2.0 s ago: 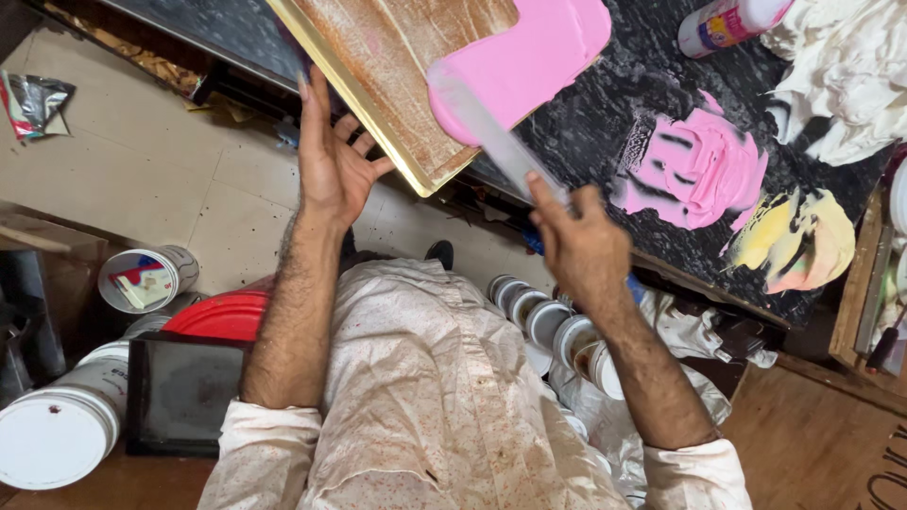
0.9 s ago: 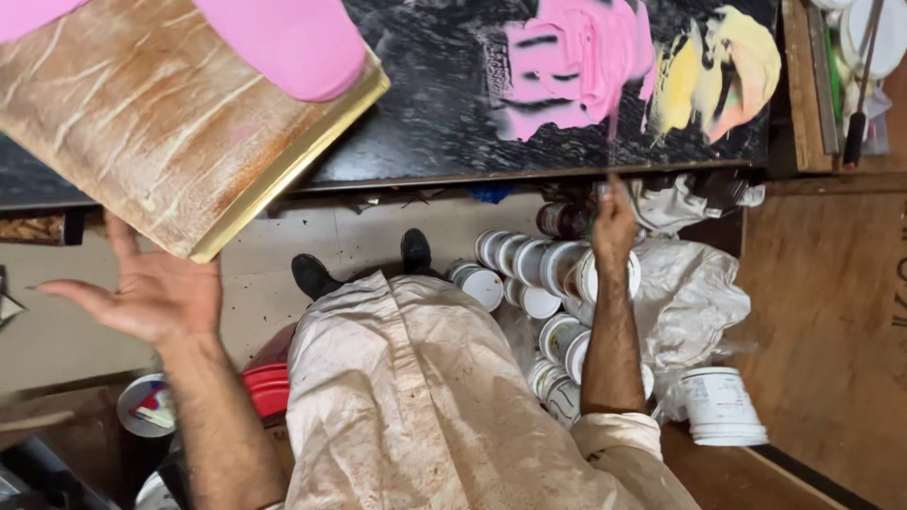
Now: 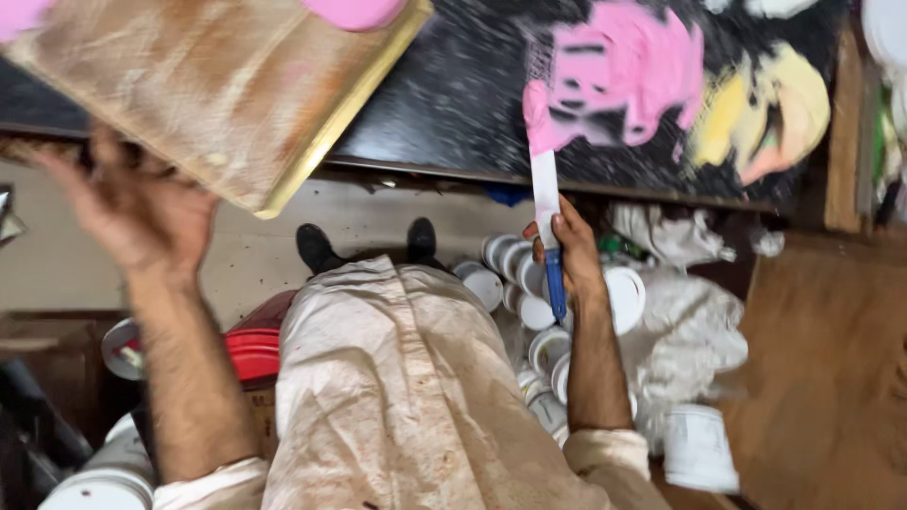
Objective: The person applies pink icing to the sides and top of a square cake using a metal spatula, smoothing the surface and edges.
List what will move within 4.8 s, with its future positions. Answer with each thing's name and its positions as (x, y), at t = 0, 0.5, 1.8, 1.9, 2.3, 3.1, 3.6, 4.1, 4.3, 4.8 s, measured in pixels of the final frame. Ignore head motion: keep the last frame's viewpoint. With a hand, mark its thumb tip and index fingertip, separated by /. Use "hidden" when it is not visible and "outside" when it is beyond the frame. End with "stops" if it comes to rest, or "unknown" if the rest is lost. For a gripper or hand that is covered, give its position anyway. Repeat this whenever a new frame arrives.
square cake on gold board: (220, 64) (257, 68) (216, 71) (219, 69) (258, 87) (296, 97) (272, 89) (237, 75) (234, 72) (254, 64)
metal spatula with blue handle: (546, 198) (487, 61) (621, 158) (606, 155) (496, 121) (430, 186) (490, 121) (611, 110) (636, 123) (555, 158)
left hand: (52, 175)/(104, 106) (75, 174)/(136, 110) (47, 177)/(94, 104) (55, 173)/(97, 103) (93, 168)/(124, 112) (255, 184)/(217, 126) (312, 243)/(295, 174) (195, 202)/(188, 146) (90, 191)/(134, 120) (118, 177)/(162, 104)
right hand: (556, 212)/(545, 191) (504, 107)/(497, 64) (618, 191)/(629, 167) (602, 172)/(610, 152) (521, 180)/(515, 139) (441, 215)/(420, 181) (504, 175)/(502, 132) (601, 157)/(612, 120) (634, 151)/(644, 132) (548, 193)/(554, 161)

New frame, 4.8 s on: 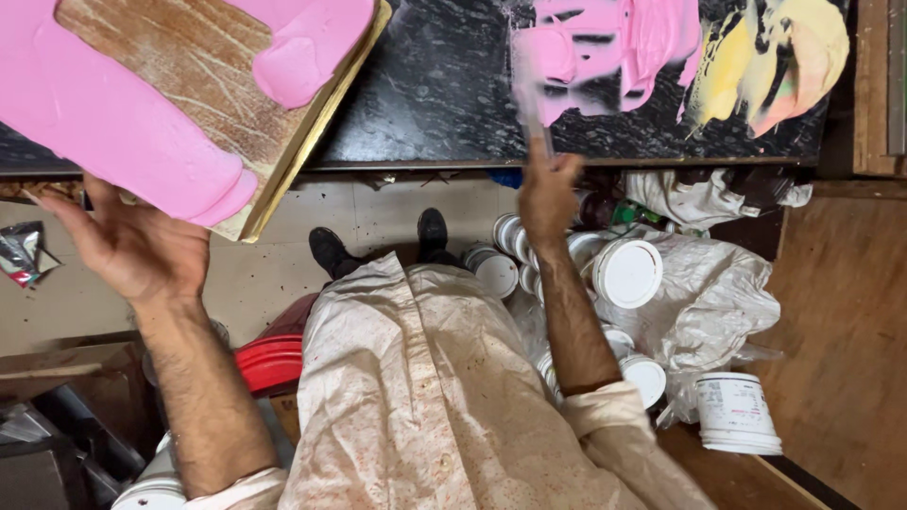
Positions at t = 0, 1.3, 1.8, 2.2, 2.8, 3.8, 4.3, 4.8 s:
square cake on gold board: (184, 78) (198, 82) (212, 81) (226, 95) (175, 87) (156, 92) (198, 73) (228, 56)
metal spatula with blue handle: (539, 135) (359, 99) (353, 105) (372, 173) (637, 131) (506, 164) (337, 77) (372, 85)
left hand: (50, 214)/(101, 131) (66, 199)/(92, 142) (82, 191)/(105, 137) (88, 198)/(118, 138) (29, 227)/(70, 146) (9, 215)/(60, 135) (107, 212)/(119, 151) (295, 247)/(276, 186)
right hand: (534, 173)/(538, 138) (412, 157)/(387, 111) (398, 159)/(365, 116) (399, 183)/(356, 172) (634, 167)/(640, 142) (517, 177)/(508, 147) (395, 137)/(369, 83) (406, 135)/(370, 93)

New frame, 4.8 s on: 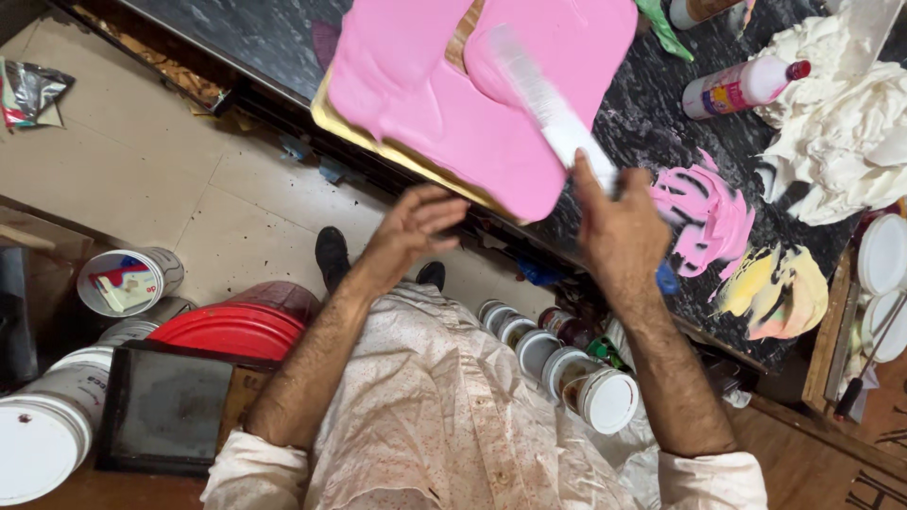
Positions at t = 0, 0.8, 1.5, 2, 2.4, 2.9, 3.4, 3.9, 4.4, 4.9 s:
square cake on gold board: (475, 78) (480, 88) (472, 86) (484, 90) (470, 84) (509, 87) (457, 79) (464, 84) (467, 88) (453, 85)
metal spatula with blue handle: (581, 153) (615, 158) (643, 173) (557, 167) (624, 159) (557, 139) (605, 138) (552, 208) (593, 143) (572, 185)
left hand: (425, 233)/(430, 180) (266, 125)/(355, 108) (279, 148)/(364, 133) (319, 143)/(399, 130) (335, 166)/(426, 166) (315, 127)/(400, 111) (277, 123)/(361, 109) (329, 162)/(407, 153) (286, 131)/(381, 129) (348, 166)/(425, 162)
right hand: (581, 197)/(577, 157) (607, 211)/(616, 173) (625, 224)/(641, 187) (573, 217)/(573, 177) (612, 202)/(625, 169) (559, 183)/(560, 152) (605, 174)/(613, 147) (555, 241)/(558, 210) (596, 176)/(602, 145) (572, 217)/(574, 188)

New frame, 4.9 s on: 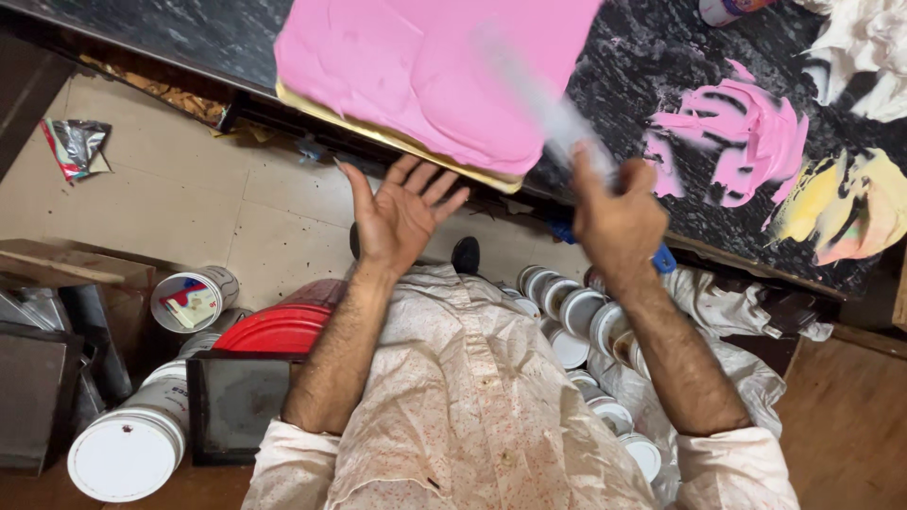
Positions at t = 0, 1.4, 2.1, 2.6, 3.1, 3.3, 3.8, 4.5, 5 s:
square cake on gold board: (432, 60) (449, 70) (446, 69) (426, 31) (426, 31) (426, 31) (426, 31) (420, 11) outside
metal spatula with blue handle: (578, 144) (626, 120) (536, 184) (712, 265) (581, 200) (678, 173) (724, 196) (634, 206) (637, 190)
left hand: (339, 167)/(421, 146) (292, 173)/(383, 139) (336, 185)/(415, 161) (445, 239)/(420, 204) (323, 215)/(290, 191) (296, 213)/(263, 191) (252, 227)/(229, 214) (299, 106)/(312, 75) (309, 89)/(333, 49)
right hand: (583, 180)/(579, 148) (630, 168)/(639, 132) (551, 227)/(546, 196) (704, 277)/(728, 261) (575, 216)/(590, 192) (653, 209)/(684, 178) (717, 209)/(737, 178) (626, 233)/(622, 208) (620, 213)/(643, 190)

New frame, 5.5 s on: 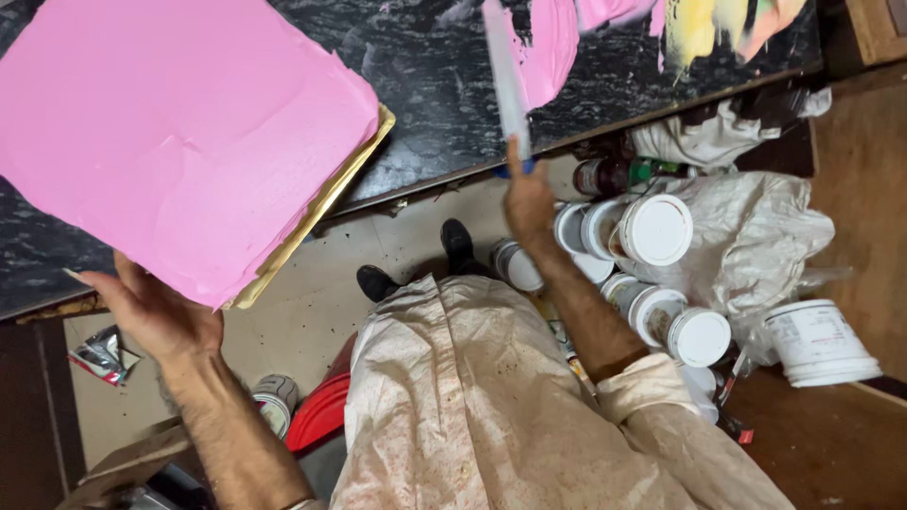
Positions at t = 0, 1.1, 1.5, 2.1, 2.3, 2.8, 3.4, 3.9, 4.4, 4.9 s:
square cake on gold board: (184, 135) (235, 201) (243, 194) (336, 44) (338, 39) (324, 36) (331, 41) (319, 6) (417, 35) (288, 92)
metal spatula with blue handle: (514, 127) (592, 156) (596, 181) (124, 21) outside (78, 36) outside (308, 159) (759, 94) (666, 41)
left hand: (89, 274)/(130, 210) (145, 296)/(163, 255) (86, 321)/(132, 237) (188, 144)/(233, 84) (196, 142)/(238, 77) (183, 144)/(227, 75) (188, 146)/(226, 93) (182, 124)/(215, 73) (208, 108)/(145, 100) (243, 217)/(251, 193)
right hand: (526, 180)/(517, 137) (616, 185)/(605, 158) (630, 221)/(613, 192) (125, 9)/(98, 0) outside (58, 24)/(72, 38) outside (337, 173)/(287, 161) (764, 141)/(767, 107) (678, 80)/(680, 46)

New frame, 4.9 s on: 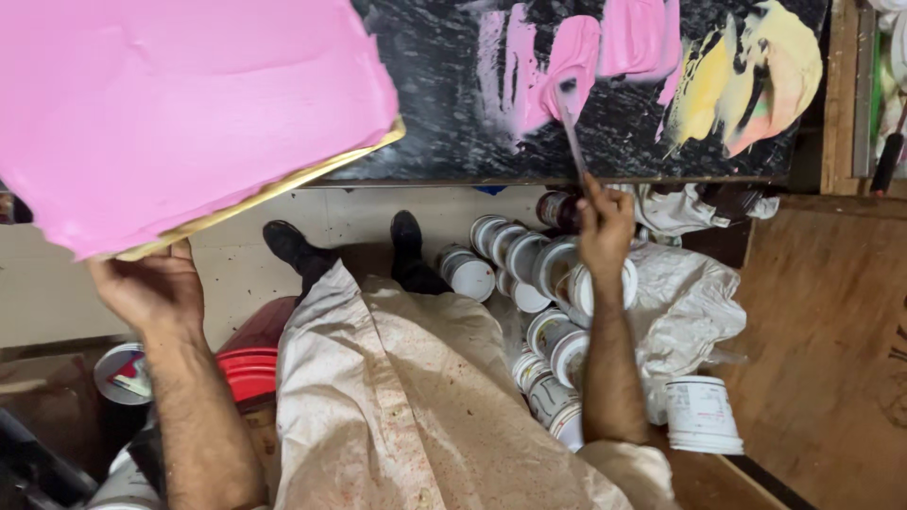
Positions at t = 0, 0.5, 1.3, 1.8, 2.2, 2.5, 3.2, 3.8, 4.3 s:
square cake on gold board: (184, 99) (188, 132) outside outside outside outside outside outside (192, 115)
metal spatula with blue handle: (581, 167) (564, 157) (362, 120) (119, 84) (154, 15) (194, 164) (195, 167) (320, 236) (555, 168)
left hand: (85, 240)/(107, 200) (51, 278)/(103, 189) (187, 242)/(230, 194) (174, 209)/(224, 159) (152, 208)/(230, 165) (160, 200)/(235, 146) (117, 200)/(199, 148) (88, 147)/(135, 98) (62, 230)/(102, 171)
right hand: (582, 203)/(591, 176) (581, 190)/(570, 163) (374, 131)/(349, 85) (123, 83)/(98, 93) (170, 24)/(145, 44) (192, 172)/(177, 181) (182, 173)/(177, 172) (333, 240)/(303, 223) (551, 178)/(559, 153)

